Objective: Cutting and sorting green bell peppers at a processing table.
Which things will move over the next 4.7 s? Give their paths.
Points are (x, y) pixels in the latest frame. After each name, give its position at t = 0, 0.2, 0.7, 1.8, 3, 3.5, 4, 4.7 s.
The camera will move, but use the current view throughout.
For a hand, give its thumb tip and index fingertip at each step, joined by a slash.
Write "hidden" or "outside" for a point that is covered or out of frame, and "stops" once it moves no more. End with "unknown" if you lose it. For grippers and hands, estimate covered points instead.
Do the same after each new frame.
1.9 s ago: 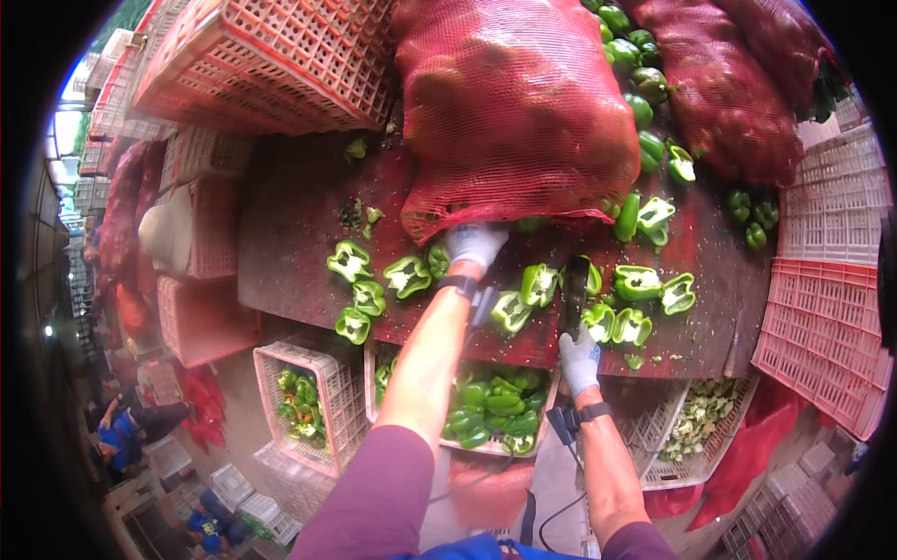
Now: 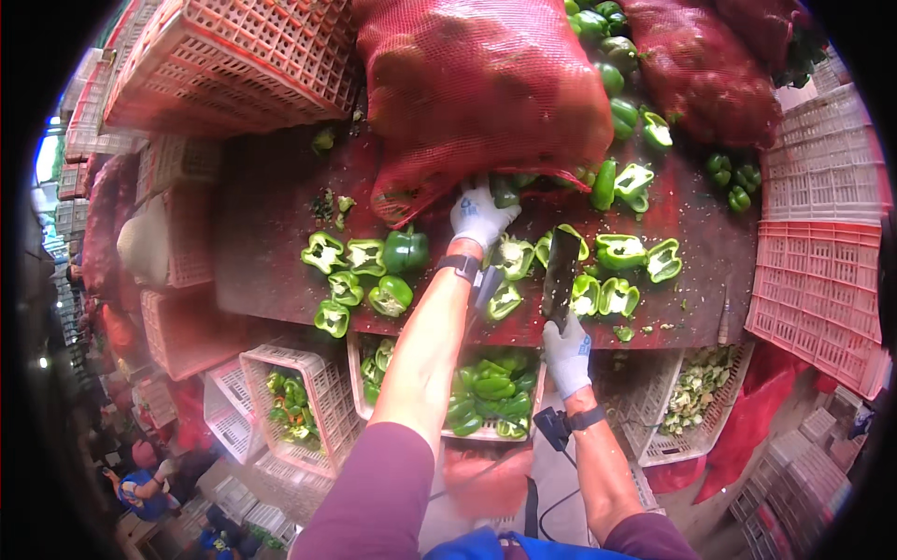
cleaver with dark blade: (561, 277) (547, 279) (515, 261) (470, 265) (560, 320) (575, 324) (546, 302) (655, 261)
open red mesh sack of peppers: (484, 98) (484, 108) (484, 108) (484, 108) (472, 80) (487, 93) (484, 100) (483, 76)
green bell pepper: (506, 189) (476, 233) (474, 228) (453, 265) hidden hidden hidden hidden
green pepper half: (619, 251) (619, 251) (619, 251) (619, 251) (619, 251) (619, 251) (619, 251) (702, 239)
green pepper half: (663, 260) (663, 260) (663, 260) (663, 260) (663, 260) (663, 260) (663, 260) (724, 260)
green pepper half: (618, 297) (618, 297) (618, 297) (618, 297) (618, 297) (618, 297) (618, 297) (700, 279)
green pepper half: (584, 294) (584, 294) (584, 294) (584, 294) (584, 294) (584, 294) (576, 299) (673, 273)
green pepper half: (572, 242) (572, 242) (572, 242) (572, 242) (572, 242) (572, 242) (572, 242) (672, 223)
green pepper half: (514, 258) (514, 258) (513, 258) (616, 257) stops
left hand: (514, 215)/(483, 176) (470, 258)/(455, 211) (482, 243)/(453, 209) (432, 280)/(420, 256) (579, 182)/(567, 166) (604, 167)/(592, 147) (591, 164)/(578, 161) (601, 155)/(588, 144)
right hand: (549, 326)/(551, 317) (538, 333)/(539, 329) (518, 311)/(522, 299) (485, 314)/(488, 302) (554, 366)/(555, 359) (561, 368)/(562, 364) (543, 335)/(542, 329) (644, 299)/(646, 296)

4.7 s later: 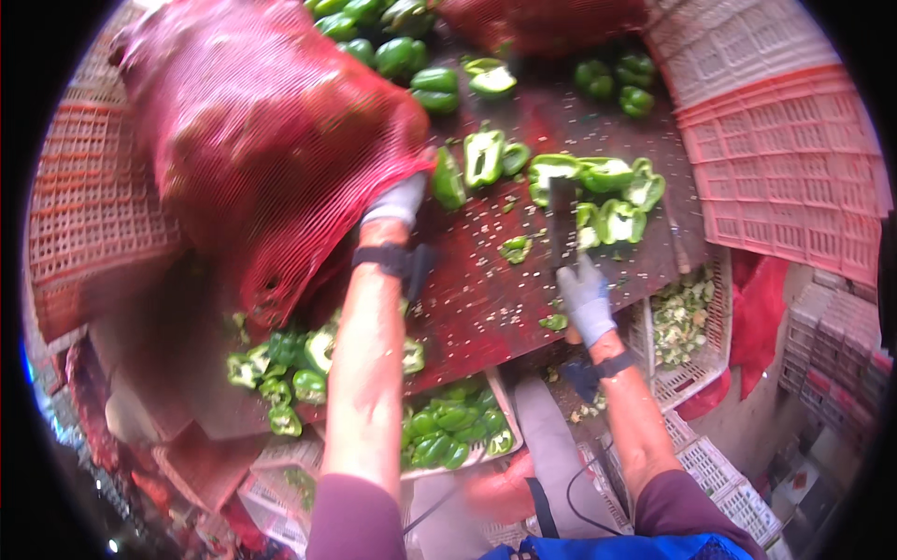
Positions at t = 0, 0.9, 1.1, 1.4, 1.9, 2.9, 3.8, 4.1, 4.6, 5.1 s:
cleaver with dark blade: (562, 221) (558, 230) (558, 227) (560, 229) (567, 222) (550, 270) (539, 302) (506, 302) (510, 306) (479, 269)
open red mesh sack of peppers: (273, 140) (277, 142) (278, 145) (287, 144) (291, 174) stops
bright green bell pepper: hidden (422, 256) (425, 253) (433, 315) (433, 315) (467, 328) (482, 286) (478, 281) stops
elongated green bell pepper: hidden (436, 181) (436, 181) (453, 235) (511, 203) hidden hidden hidden hidden hidden
green bell pepper: hidden hidden hidden hidden (493, 258) (545, 195) (532, 209) stops
left hand: (429, 147)/(414, 141) (412, 212)/(402, 193) (431, 220)/(416, 201) (438, 240)/(416, 228) (464, 244)/(452, 233) (449, 330)/(431, 311) (471, 296)/(459, 307) (478, 300)/(443, 276) (475, 291)/(439, 269) (470, 292)/(438, 267)
right hand: (565, 272)/(570, 264) (555, 277)/(553, 272) (554, 277)/(553, 270) (556, 277)/(554, 273) (555, 281)/(562, 273) (547, 321)/(553, 299) (521, 360)/(525, 350) (507, 358)/(517, 342) (529, 353)/(533, 344) (502, 319)/(508, 311)

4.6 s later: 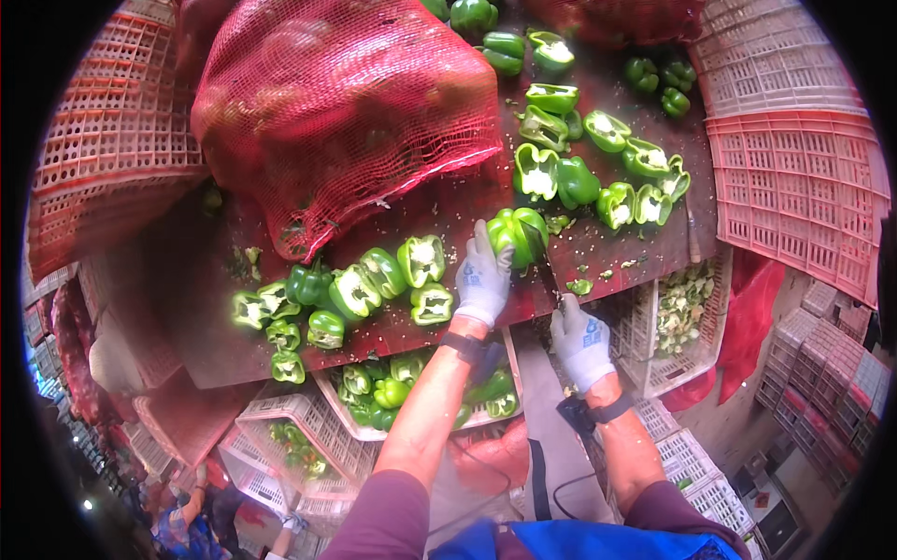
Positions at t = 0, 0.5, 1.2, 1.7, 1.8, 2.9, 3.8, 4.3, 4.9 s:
cleaver with dark blade: (544, 266) (513, 229) (532, 231) (539, 231) (550, 231) (464, 228) (522, 242) (506, 198) (561, 206)
open red mesh sack of peppers: (343, 112) (343, 112) (331, 85) (368, 124) stops
bright green bell pepper: (517, 237) (516, 235) (526, 234) (526, 234) (528, 247) (537, 243) hidden hidden hidden
green bell pepper: hidden hidden hidden (476, 215) (465, 230) (464, 236) (569, 175) stops
green bell pepper: hidden hidden hidden hidden hidden hidden (459, 231) (456, 231) (484, 226)
left hand: (512, 248)/(476, 223) (507, 248)/(476, 221) (486, 107)/(465, 96) (482, 243)/(464, 192) (464, 259)/(452, 203) (441, 244)/(421, 200) (485, 243)/(454, 214) (492, 238)/(466, 221) (438, 211)/(412, 189)
right hand: (557, 313)/(561, 305) (530, 280)/(536, 273) (536, 277)/(540, 276) (543, 278)/(545, 277) (548, 281)/(552, 275) (492, 277)/(496, 269) (529, 289)/(533, 273) (533, 236)/(532, 221) (552, 252)/(559, 241)

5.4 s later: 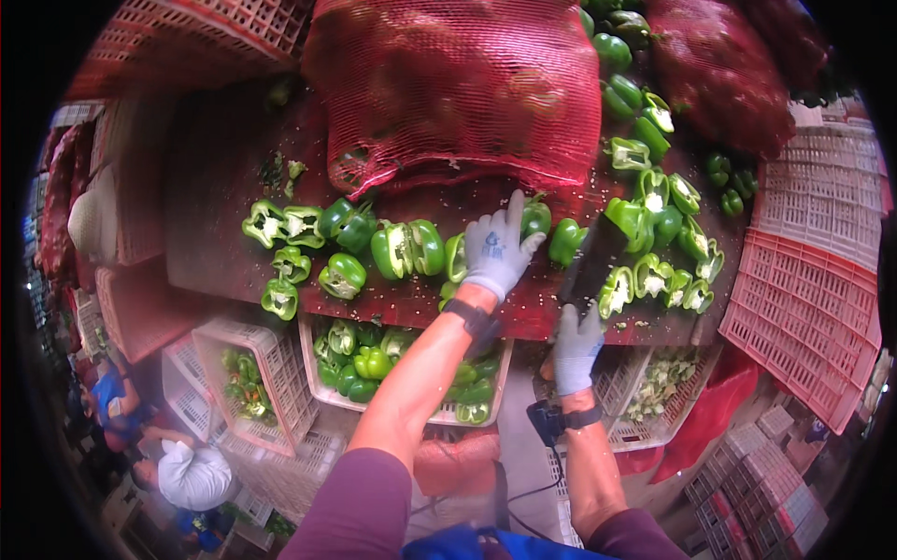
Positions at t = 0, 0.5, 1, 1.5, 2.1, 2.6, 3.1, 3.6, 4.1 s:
cleaver with dark blade: (593, 262) (547, 232) (580, 239) (582, 258) (521, 220) (508, 217) (572, 213) (574, 224) (520, 242)
open red mesh sack of peppers: (455, 91) (455, 91) (455, 91) (455, 91) (455, 91) (455, 91) (455, 91) (445, 60) (444, 67)
small green bell pepper: (534, 218) (529, 221) (489, 262) (489, 262) hidden hidden hidden hidden hidden
green bell pepper: hidden (503, 165) (518, 163) (506, 233) (502, 229) (513, 241) (557, 251) stops
green bell pepper: hidden hidden hidden hidden hidden hidden hidden (561, 162) (510, 216)
left hand: (535, 236)/(516, 193) (523, 227)/(511, 202) (539, 195)/(520, 166) (510, 243)/(504, 197) (500, 244)/(494, 210) (489, 245)/(484, 212) (504, 203)/(495, 176) (533, 160)/(520, 139) (493, 224)/(457, 198)
right hand: (568, 307)/(572, 302) (544, 278)/(549, 269) (566, 273)/(581, 261) (563, 307)/(575, 296) (520, 270)/(526, 266) (504, 268)/(513, 262) (565, 258)/(566, 253) (566, 268)/(566, 267) (512, 292)/(518, 286)

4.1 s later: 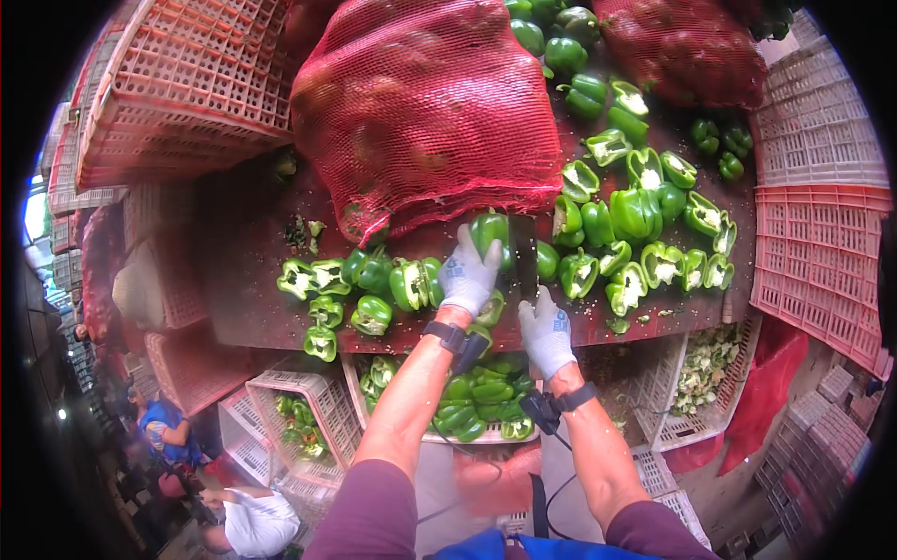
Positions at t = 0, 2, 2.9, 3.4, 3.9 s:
cleaver with dark blade: (523, 258) (478, 247) (525, 232) (521, 243) (456, 263)
green bell pepper: (491, 237) (521, 232) stops
green bell pepper: hidden (436, 223) (487, 252) stops
left hand: (496, 246)/(461, 228) (442, 229)/(419, 199) (404, 242)/(403, 230) (423, 274)/(412, 227) (427, 256)/(412, 235)
right hand: (524, 306)/(530, 299) (473, 298)/(482, 286) (523, 277)/(532, 264) (520, 287)/(530, 276) (460, 310)/(470, 300)

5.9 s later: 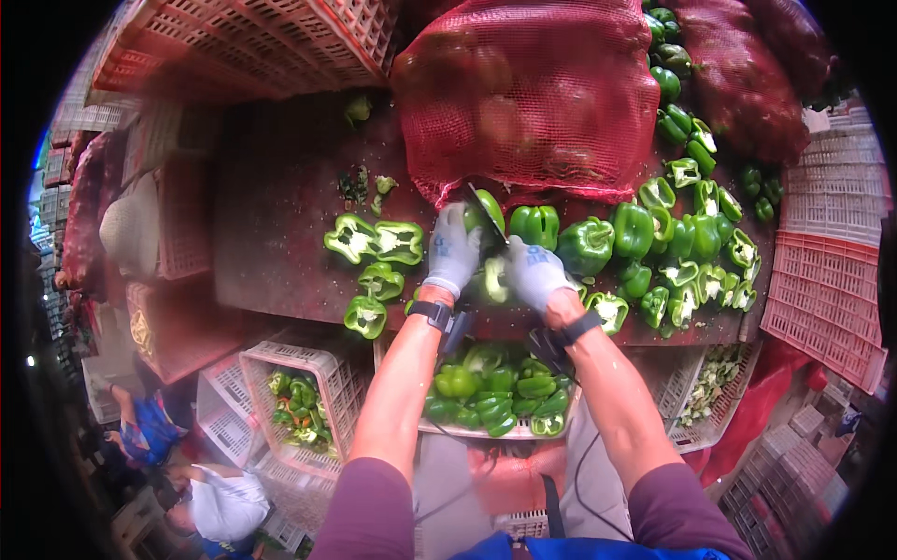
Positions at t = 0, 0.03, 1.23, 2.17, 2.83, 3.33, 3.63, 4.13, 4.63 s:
cleaver with dark blade: (486, 214) (485, 214) (596, 306) (622, 330) (690, 265) (672, 284) (682, 258) (592, 307) (646, 258)
open red mesh sack of peppers: (526, 101) (526, 101) (536, 88) (534, 89) (534, 89) (534, 91) (556, 86) stops
large green bell pepper: hidden hidden (572, 169) (570, 280) (639, 280) (631, 289) (631, 289) (631, 289) hidden
large green bell pepper: hidden hidden hidden hidden hidden hidden (549, 209) (580, 264) (610, 286)
left hand: (473, 229)/(458, 205) (475, 231)/(459, 207) (571, 187)/(570, 146) (557, 270)/(572, 263) (649, 281)/(631, 246) (571, 160)/(567, 142) (582, 203)/(560, 181) (553, 250)/(576, 260) (629, 290)/(592, 249)
right hand: (507, 265)/(514, 257) (505, 263)/(511, 256) (585, 349)/(587, 340) (621, 364)/(634, 339) (673, 300)/(672, 293) (647, 319)/(649, 311) (660, 292)/(659, 285) (610, 351)/(616, 329) (628, 303)/(632, 293)

